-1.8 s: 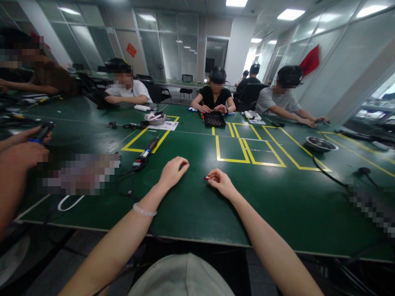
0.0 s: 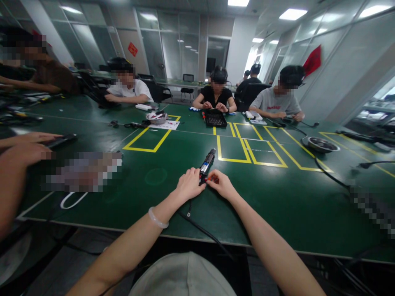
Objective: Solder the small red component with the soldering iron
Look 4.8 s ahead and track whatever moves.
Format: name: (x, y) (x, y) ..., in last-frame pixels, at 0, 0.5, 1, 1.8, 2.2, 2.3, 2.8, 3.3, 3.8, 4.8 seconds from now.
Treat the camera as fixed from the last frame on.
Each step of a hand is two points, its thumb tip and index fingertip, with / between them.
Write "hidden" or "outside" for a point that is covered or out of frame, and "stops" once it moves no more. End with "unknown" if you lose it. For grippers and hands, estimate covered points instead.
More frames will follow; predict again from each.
black corded soldering iron with blue label: (204, 169) (206, 168) (204, 167) (176, 163) (148, 155) (146, 155) (150, 154) (147, 156) stops
small red component: (206, 179) (204, 180) (203, 178) (168, 170) (142, 163) (141, 162) (147, 156) hidden hidden (207, 180)
left hand: (205, 184)/(200, 175) (205, 184)/(201, 175) (206, 179)/(198, 175) (177, 174)/(168, 166) (150, 164)/(142, 158) (147, 163)/(141, 158) (153, 157)/(150, 154) (210, 175)/(213, 168) (209, 186)/(216, 172) (205, 184)/(212, 171)

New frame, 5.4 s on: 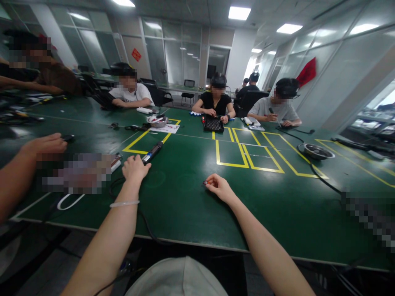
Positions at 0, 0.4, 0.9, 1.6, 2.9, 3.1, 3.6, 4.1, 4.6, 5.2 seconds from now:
black corded soldering iron with blue label: (147, 158) (151, 158) (176, 163) (202, 173) (190, 168) (176, 163) (150, 156) stops
small red component: (206, 183) (205, 184) (204, 184) (203, 185) hidden hidden hidden (149, 162) (191, 173) (204, 182)
left hand: (152, 163)/(143, 158) (153, 168)/(148, 160) (179, 175)/(175, 166) (202, 188)/(201, 173) (190, 179)/(188, 166) (175, 173)/(173, 162) (152, 165)/(149, 156) (150, 164)/(147, 163) (191, 175)/(193, 172) (204, 185)/(205, 183)

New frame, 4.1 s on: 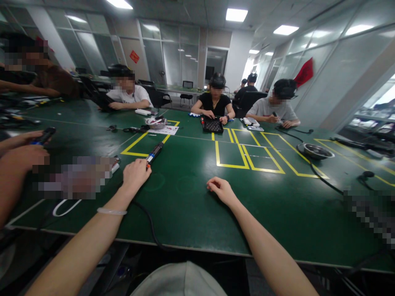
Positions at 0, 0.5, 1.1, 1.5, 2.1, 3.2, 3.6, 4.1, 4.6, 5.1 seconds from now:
black corded soldering iron with blue label: (150, 159) (150, 159) (150, 159) (150, 159) (150, 158) (202, 174) (201, 174) (201, 174) (200, 174) (166, 163)
small red component: (149, 165) (192, 175) (205, 185) (205, 185) (204, 186) (202, 187) (201, 187) (199, 186) hidden hidden
left hand: (150, 167)/(146, 166) (191, 178)/(194, 174) (206, 188)/(206, 185) (203, 185)/(204, 183) (150, 169)/(143, 163) (201, 191)/(197, 183) (201, 191)/(197, 183) (201, 191)/(196, 182) (200, 188)/(198, 176) (167, 173)/(165, 164)

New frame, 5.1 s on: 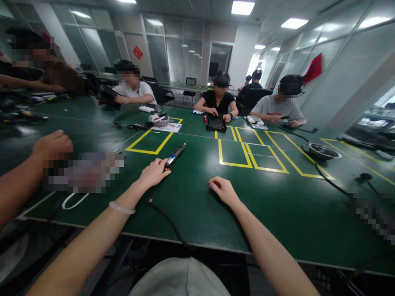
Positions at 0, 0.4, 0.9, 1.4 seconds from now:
black corded soldering iron with blue label: (170, 160) (158, 156) stops
left hand: (171, 170)/(168, 160) (159, 164)/(156, 155) (158, 165)/(155, 164) (164, 162)/(166, 158)

